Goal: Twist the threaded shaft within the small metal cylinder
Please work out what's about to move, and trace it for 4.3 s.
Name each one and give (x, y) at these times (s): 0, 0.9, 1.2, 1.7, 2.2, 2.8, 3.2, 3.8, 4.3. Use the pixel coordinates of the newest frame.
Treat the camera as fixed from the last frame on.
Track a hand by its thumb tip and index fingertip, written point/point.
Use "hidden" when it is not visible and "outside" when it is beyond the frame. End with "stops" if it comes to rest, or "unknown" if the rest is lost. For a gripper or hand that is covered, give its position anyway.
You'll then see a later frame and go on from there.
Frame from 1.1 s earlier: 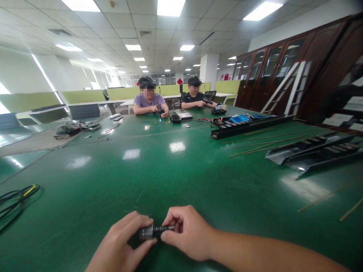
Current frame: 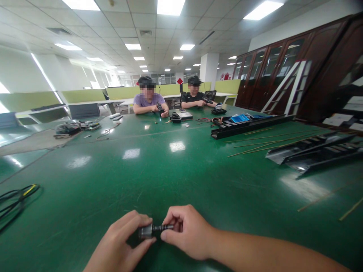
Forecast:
left hand: (150, 237)/(153, 227) (149, 237)/(151, 227) (149, 237)/(150, 225) (150, 237)/(150, 226) (149, 236)/(149, 224) (147, 235)/(148, 224) (146, 234)/(147, 223) (145, 234)/(146, 224) (144, 233)/(144, 224)

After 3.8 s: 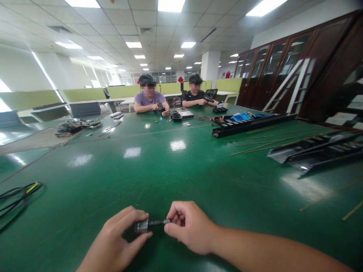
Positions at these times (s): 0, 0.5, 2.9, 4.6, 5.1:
right hand: (165, 230)/(169, 226) (165, 231)/(168, 227) outside/(167, 257) outside outside

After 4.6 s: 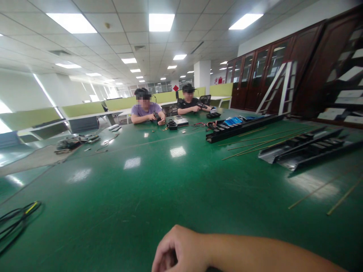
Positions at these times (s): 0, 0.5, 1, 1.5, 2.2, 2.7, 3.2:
metal cylinder with threaded shaft: hidden hidden (124, 238) (159, 236) (158, 235) (160, 237) (159, 238)
right hand: outside outside (161, 260)/(154, 249) (166, 249)/(157, 233) (165, 246)/(160, 238) (163, 245)/(162, 241) (162, 246)/(161, 242)

